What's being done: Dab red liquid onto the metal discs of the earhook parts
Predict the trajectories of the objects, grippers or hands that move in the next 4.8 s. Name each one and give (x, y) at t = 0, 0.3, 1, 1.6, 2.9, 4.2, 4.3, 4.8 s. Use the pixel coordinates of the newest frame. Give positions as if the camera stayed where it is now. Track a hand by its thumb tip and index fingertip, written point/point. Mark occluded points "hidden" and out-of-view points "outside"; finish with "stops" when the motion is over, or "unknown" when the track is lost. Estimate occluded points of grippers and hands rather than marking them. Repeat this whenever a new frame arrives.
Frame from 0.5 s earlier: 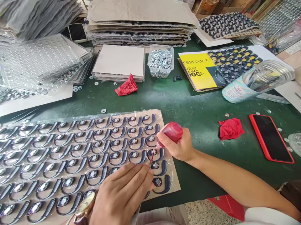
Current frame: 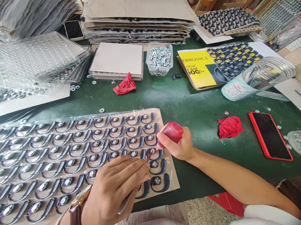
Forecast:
red squeeze bottle: (171, 133) (169, 136) (166, 118) (164, 120) (164, 117) (164, 104) (163, 104) (160, 110)
thin red-tipped metal tool: (148, 160) (146, 156) (145, 146) (147, 144) (147, 143) (142, 136) (142, 132) (145, 131)
left hand: (135, 177)/(150, 174) (136, 167)/(146, 166) (139, 167)/(148, 157) (144, 169)/(151, 158) (144, 164)/(150, 156) (137, 154)/(145, 145) (137, 151)/(145, 142) (142, 156)/(148, 146)
right hand: (158, 137)/(161, 145) (156, 140)/(159, 144) (153, 122)/(156, 128) (150, 126)/(153, 125) (151, 121)/(154, 127) (152, 108)/(156, 115) (151, 106)/(155, 114) (146, 114)/(150, 116)

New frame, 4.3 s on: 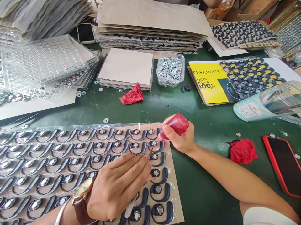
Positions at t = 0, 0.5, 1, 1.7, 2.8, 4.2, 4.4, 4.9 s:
red squeeze bottle: (175, 126) (170, 130) (175, 126) (172, 125) (171, 129) (168, 115) (168, 113) (168, 112)
thin red-tipped metal tool: (150, 154) (152, 152) (153, 151) (152, 151) (132, 157) (150, 139) stops
left hand: (144, 179)/(152, 168) (149, 186)/(155, 171) (149, 182)/(156, 168) (150, 179)/(156, 167) (140, 152)/(148, 152) (150, 169)/(154, 156) (148, 168)/(153, 154) (148, 162)/(154, 151)
right hand: (162, 128)/(165, 135) (156, 135)/(159, 134) (161, 128)/(164, 134) (159, 128)/(162, 135) (158, 133)/(162, 139) (154, 116)/(157, 121) (155, 113)/(158, 123) (156, 112)/(160, 124)

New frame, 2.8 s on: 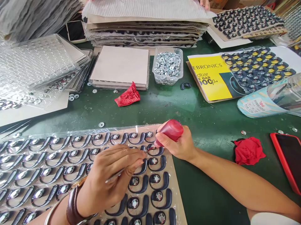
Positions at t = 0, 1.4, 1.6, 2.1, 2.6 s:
red squeeze bottle: (170, 132) (166, 117) (166, 114) stops
thin red-tipped metal tool: (127, 167) (147, 143) (147, 143) (146, 142) (145, 141)
left hand: (136, 161)/(145, 160) (148, 178)/(152, 162) (146, 177)/(152, 161) (145, 171)/(152, 157) (141, 160)/(148, 154)
right hand: (156, 137)/(161, 143) (151, 120)/(154, 124) (152, 116)/(156, 126) stops

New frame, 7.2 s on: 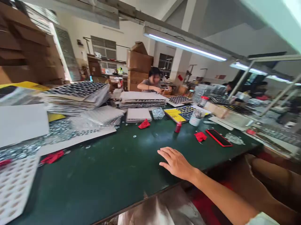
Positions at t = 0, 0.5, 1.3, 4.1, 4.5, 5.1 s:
right hand: (162, 165)/(158, 154) (199, 157)/(193, 155) (214, 152)/(211, 155) unknown

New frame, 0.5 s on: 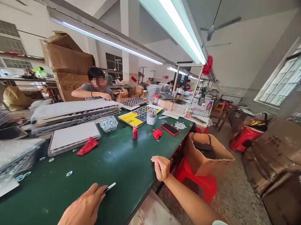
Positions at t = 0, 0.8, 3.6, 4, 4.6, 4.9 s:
left hand: (101, 195)/(105, 190) (144, 137)/(139, 131) unknown
right hand: (156, 162)/(151, 163) (169, 147)/(167, 152) unknown

